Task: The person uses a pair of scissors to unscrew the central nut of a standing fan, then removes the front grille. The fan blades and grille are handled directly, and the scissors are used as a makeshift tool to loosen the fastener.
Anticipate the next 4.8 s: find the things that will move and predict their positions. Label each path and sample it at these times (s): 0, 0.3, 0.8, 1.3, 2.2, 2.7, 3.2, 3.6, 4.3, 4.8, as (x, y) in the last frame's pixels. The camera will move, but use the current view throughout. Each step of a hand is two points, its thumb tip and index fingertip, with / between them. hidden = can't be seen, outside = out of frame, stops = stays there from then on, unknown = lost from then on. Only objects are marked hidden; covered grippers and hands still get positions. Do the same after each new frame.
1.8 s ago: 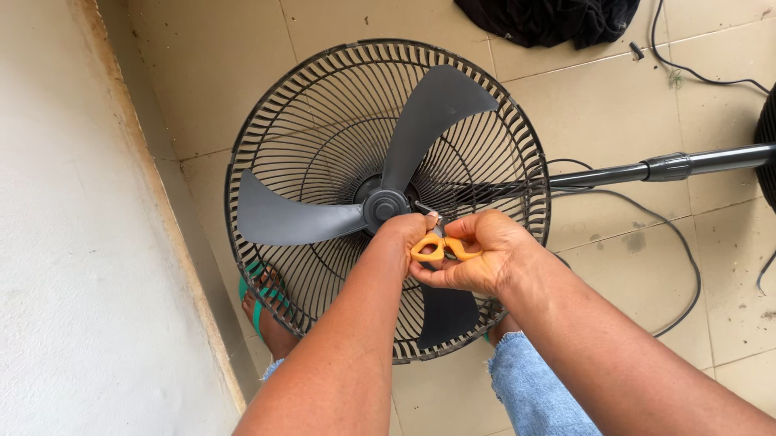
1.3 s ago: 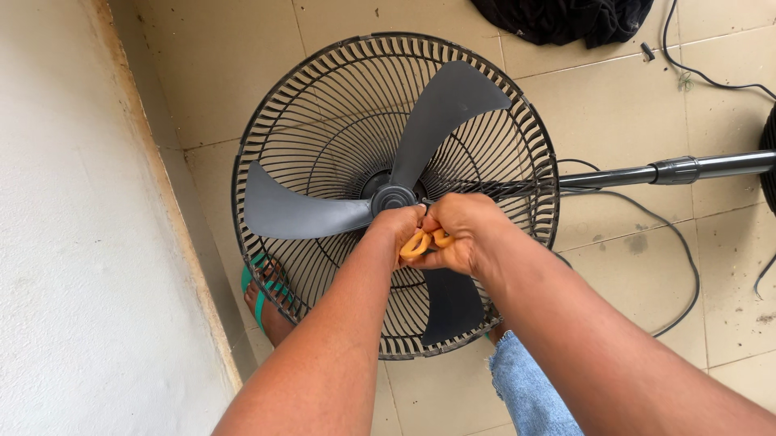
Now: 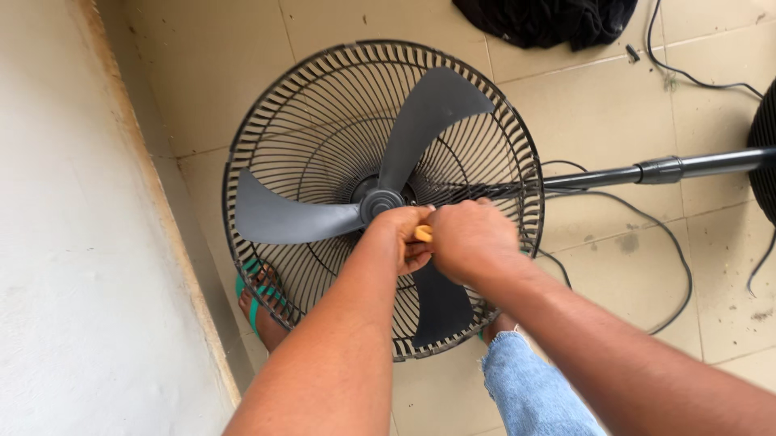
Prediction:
orange-handled scissors: (423, 233) (446, 231) (419, 235) (427, 247) (427, 247) (425, 246) (429, 246) (428, 244) (428, 225) (426, 209)
left hand: (434, 206)/(434, 226) (424, 213)/(429, 218) (434, 215)/(433, 215) (424, 220)/(437, 226) (419, 215)/(434, 222) (416, 218)/(431, 228) (416, 213)/(431, 222) (414, 213)/(433, 221) (415, 207)/(441, 212) (398, 213)/(424, 230)
right hand: (437, 248)/(435, 225) (444, 209)/(453, 191) (422, 259)/(430, 239) (438, 243)/(432, 231) (436, 241)/(429, 228) (433, 238)/(429, 233) (437, 234)/(431, 232) (438, 233)/(432, 231) (422, 204)/(430, 204) (428, 178)/(432, 179)

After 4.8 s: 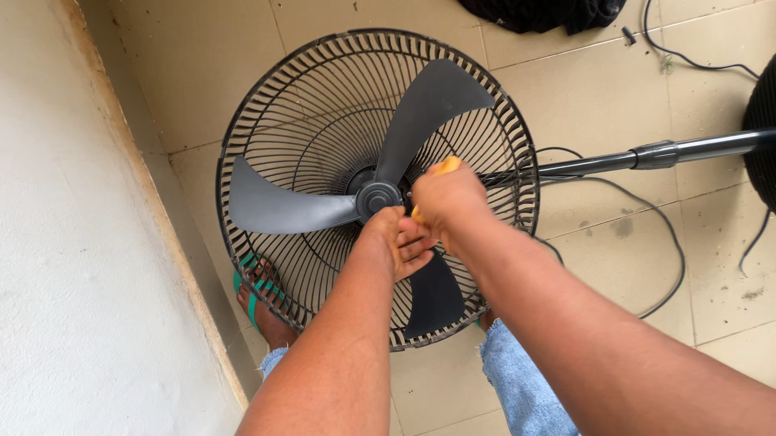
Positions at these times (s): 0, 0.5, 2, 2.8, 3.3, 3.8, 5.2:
orange-handled scissors: (424, 203) (394, 252) (440, 207) (459, 213) (420, 228) (433, 219) (372, 252)
left hand: (396, 209)/(423, 225) (418, 197)/(430, 218) (420, 201)/(431, 217) (444, 192)/(452, 201) (416, 201)/(428, 214) (420, 201)/(442, 206) (364, 235)/(377, 240)
right hand: (425, 173)/(429, 173) (423, 251)/(404, 244) (411, 217)/(414, 222) (425, 227)/(426, 228) (446, 241)/(421, 208) (431, 227)/(437, 212) (415, 202)/(417, 197)

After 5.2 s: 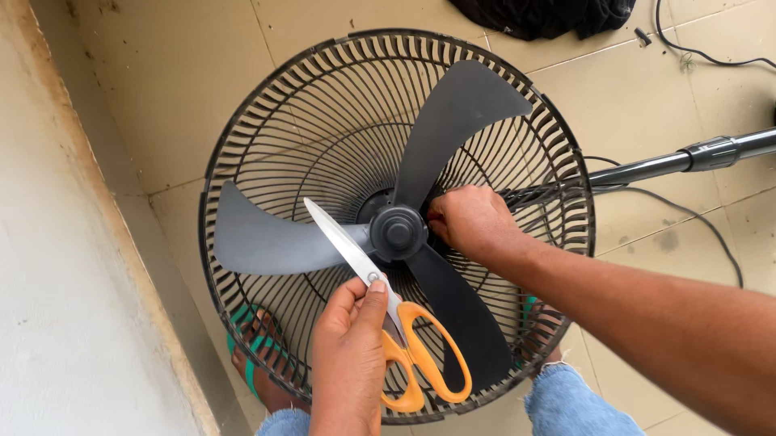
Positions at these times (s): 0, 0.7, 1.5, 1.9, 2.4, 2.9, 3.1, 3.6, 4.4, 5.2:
orange-handled scissors: (388, 298) (381, 292) (373, 284) (369, 284) (368, 285) (367, 281) (365, 281) stops
left hand: (376, 277)/(392, 281) (365, 267)/(383, 273) (356, 264)/(378, 271) (354, 265)/(377, 272) (351, 265)/(374, 270) (351, 266)/(373, 271) (349, 264)/(371, 269) stops
right hand: (433, 224)/(435, 217) (435, 227)/(440, 217) (442, 221)/(449, 215) (448, 227)/(449, 218) stops

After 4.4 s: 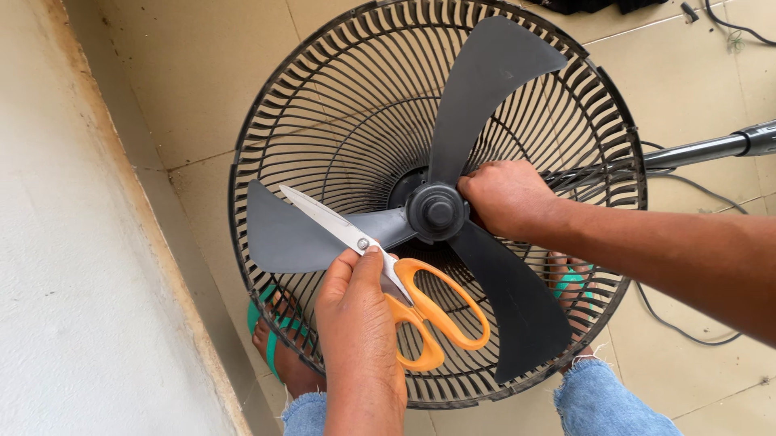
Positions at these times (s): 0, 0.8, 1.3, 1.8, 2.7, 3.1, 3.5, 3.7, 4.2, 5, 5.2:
orange-handled scissors: (383, 264) (384, 264) (383, 262) (381, 264) (382, 268) (372, 268) (366, 267) (366, 267) (374, 266) (380, 271) (380, 270)
left hand: (366, 245)/(389, 251) (367, 244)/(392, 249) (366, 245)/(388, 250) (365, 246)/(387, 250) (365, 251)/(387, 252) (355, 253)/(378, 254) (347, 250)/(372, 252) (348, 249)/(375, 255) (355, 253)/(381, 258) (363, 256)/(387, 259) (364, 257)/(388, 260)

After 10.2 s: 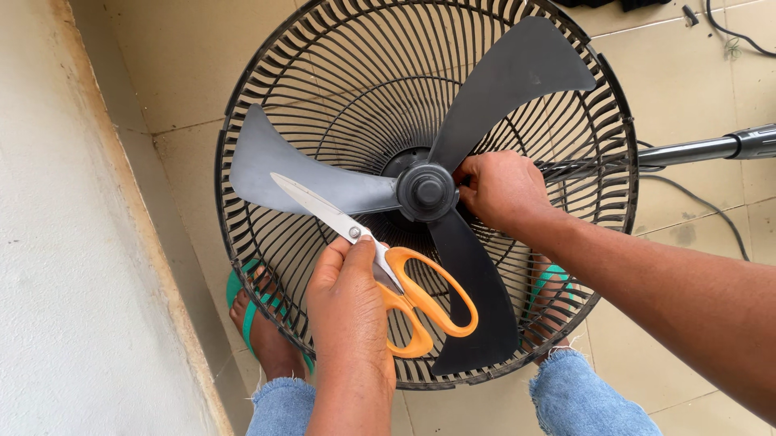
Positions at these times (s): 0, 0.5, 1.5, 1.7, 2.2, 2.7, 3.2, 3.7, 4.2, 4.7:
orange-handled scissors: (375, 251) (377, 252) (453, 217) (558, 200) (571, 204) (561, 189) (486, 221) (378, 259) (370, 251) (352, 254)
gray three-blade fan propeller: (427, 191) (427, 191) (427, 191) (427, 191) (427, 191) (427, 191) (427, 191) (395, 191) (396, 187) (387, 197)
left hand: (359, 233)/(382, 237) (363, 235)/(384, 241) (461, 210)/(462, 206) (562, 197)/(558, 196) (574, 197)/(569, 200) (568, 179)/(564, 181) (402, 176)/(392, 165) (390, 263)/(372, 236) (325, 261)/(327, 233) (320, 279)/(332, 249)
right hand: (461, 193)/(459, 180) (457, 196)/(455, 180) (534, 166)/(525, 161) (648, 164)/(631, 158) (581, 228)/(581, 230) (683, 194)/(672, 197) (498, 263)/(480, 196) (396, 284)/(380, 221) (385, 274)/(367, 227) (366, 276)/(353, 231)

